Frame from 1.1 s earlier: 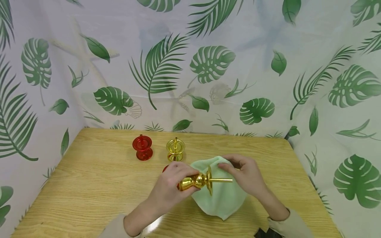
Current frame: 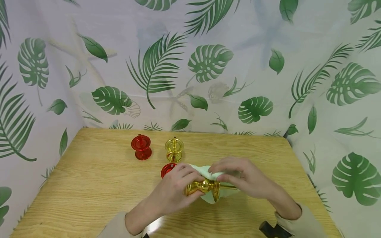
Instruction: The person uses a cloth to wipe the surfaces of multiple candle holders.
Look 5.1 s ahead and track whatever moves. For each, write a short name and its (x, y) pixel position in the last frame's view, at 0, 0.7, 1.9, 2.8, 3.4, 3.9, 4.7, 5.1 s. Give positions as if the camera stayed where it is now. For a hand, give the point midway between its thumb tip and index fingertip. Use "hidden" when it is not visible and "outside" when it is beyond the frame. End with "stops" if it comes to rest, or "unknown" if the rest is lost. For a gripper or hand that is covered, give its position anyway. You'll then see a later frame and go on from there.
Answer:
gold candle holder: (204, 187) (196, 181) (202, 184) (196, 183) (194, 179) (193, 163) (197, 163) (197, 166)
light green cloth: (215, 182) (211, 166) (218, 189) (206, 166) (217, 188) (215, 180) (209, 184) (209, 184)
left hand: (208, 182) (204, 177) (206, 181) (203, 179) (199, 177) (199, 162) (202, 158) (202, 156)
right hand: (217, 172) (213, 182) (209, 168) (211, 177) (224, 158) (227, 152) (222, 156) (220, 157)

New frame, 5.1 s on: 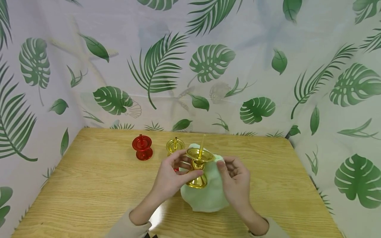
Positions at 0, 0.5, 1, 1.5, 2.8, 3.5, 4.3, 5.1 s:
light green cloth: (210, 185) (211, 185) (213, 186) (215, 190) (213, 189) (219, 193) (212, 192) (212, 187)
right hand: (221, 158) (217, 163) (225, 167) (227, 169) (218, 165) (227, 173) (216, 166) (217, 168)

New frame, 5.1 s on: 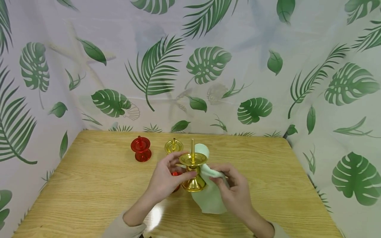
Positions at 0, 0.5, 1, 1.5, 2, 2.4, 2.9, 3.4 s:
gold candle holder: (193, 171) (193, 169) (191, 171) (174, 167) (137, 158) (121, 153) (118, 149) (118, 149)
light green cloth: (210, 187) (212, 189) (211, 189) (215, 187) (217, 181) (220, 178) stops
left hand: (199, 159) (198, 158) (196, 159) (178, 159) (144, 152) (129, 148) (126, 144) (126, 144)
right hand: (215, 168) (217, 174) (217, 167) (227, 160) (230, 151) (234, 147) (240, 146) (239, 150)

